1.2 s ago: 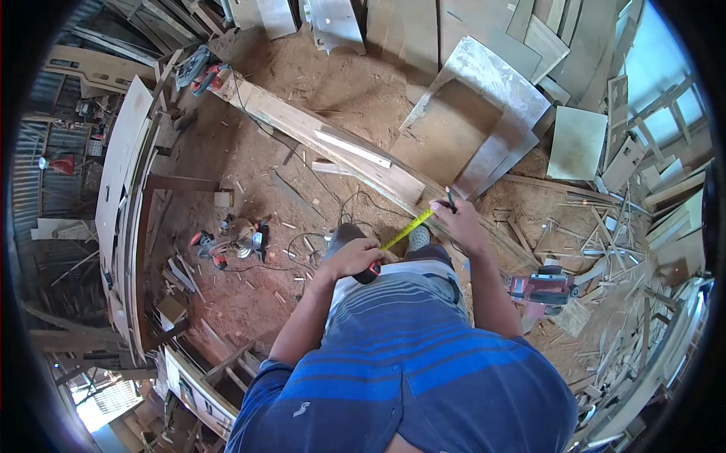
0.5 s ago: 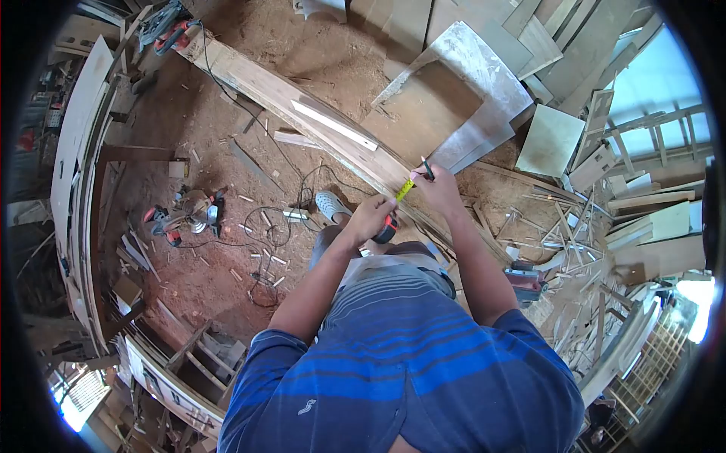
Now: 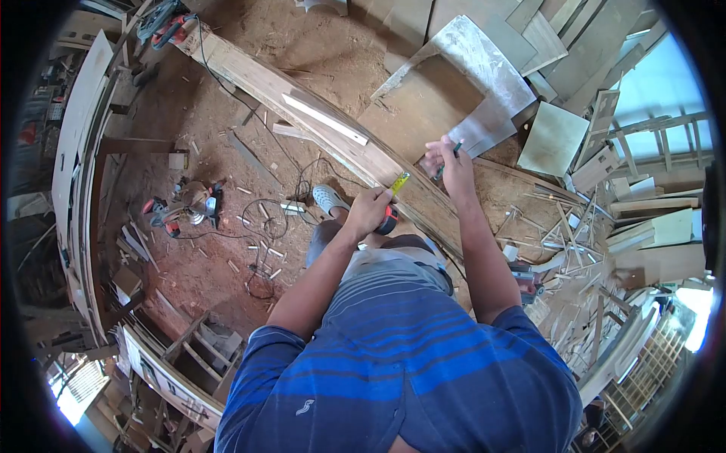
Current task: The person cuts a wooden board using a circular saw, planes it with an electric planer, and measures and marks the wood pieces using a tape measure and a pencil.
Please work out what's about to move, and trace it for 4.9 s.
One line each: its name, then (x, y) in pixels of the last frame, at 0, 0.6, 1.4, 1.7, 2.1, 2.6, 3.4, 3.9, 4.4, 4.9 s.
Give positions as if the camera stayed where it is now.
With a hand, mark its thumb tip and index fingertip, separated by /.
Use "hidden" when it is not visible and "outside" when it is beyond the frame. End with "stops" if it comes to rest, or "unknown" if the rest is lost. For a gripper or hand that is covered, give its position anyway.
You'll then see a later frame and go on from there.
red and black tape measure: (387, 221) (386, 218) (381, 218) (381, 218) (381, 218) (381, 218) (382, 219) (426, 223) (548, 313) (529, 310)
green pencil: (448, 160) (436, 143) (445, 157) (437, 157) (427, 156) (423, 155) (427, 154) (451, 233) (544, 326) (564, 312)
left hand: (388, 191)/(393, 203) (390, 190)/(393, 198) (388, 189)/(394, 197) (388, 189)/(394, 198) (388, 189)/(395, 198) (388, 189)/(395, 198) (390, 189)/(396, 200) (432, 203)/(421, 196) (404, 216)/(398, 216) (396, 217)/(389, 218)
right hand: (447, 137)/(427, 148) (440, 133)/(429, 152) (427, 151)/(416, 158) (415, 160)/(410, 163) (411, 168)/(409, 166) (409, 168)/(406, 166) (411, 164)/(408, 164) (431, 231)/(441, 211) (546, 311)/(546, 316) (560, 306)/(557, 309)

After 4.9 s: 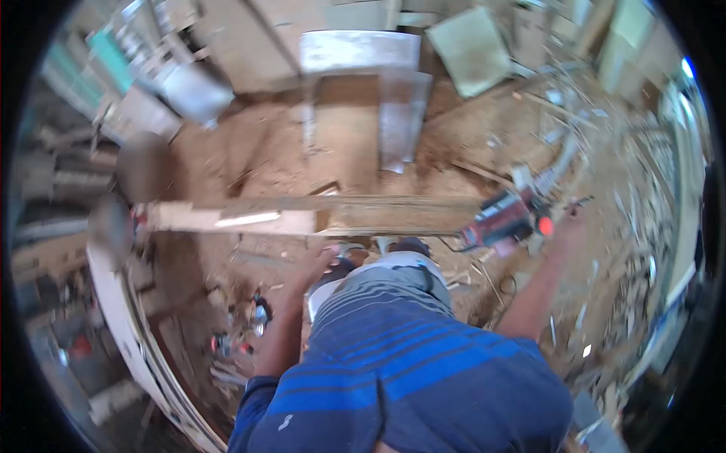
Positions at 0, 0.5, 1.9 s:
green pencil: (579, 203) (429, 209) (235, 215)
narrow pale wood strip: (248, 219) (248, 219) (231, 209)
left hand: (335, 248)/(338, 250) (293, 277)/(298, 275) (237, 334)/(242, 335)
right hand: (569, 201)/(570, 205) (424, 220)/(436, 215) (233, 219)/(234, 211)

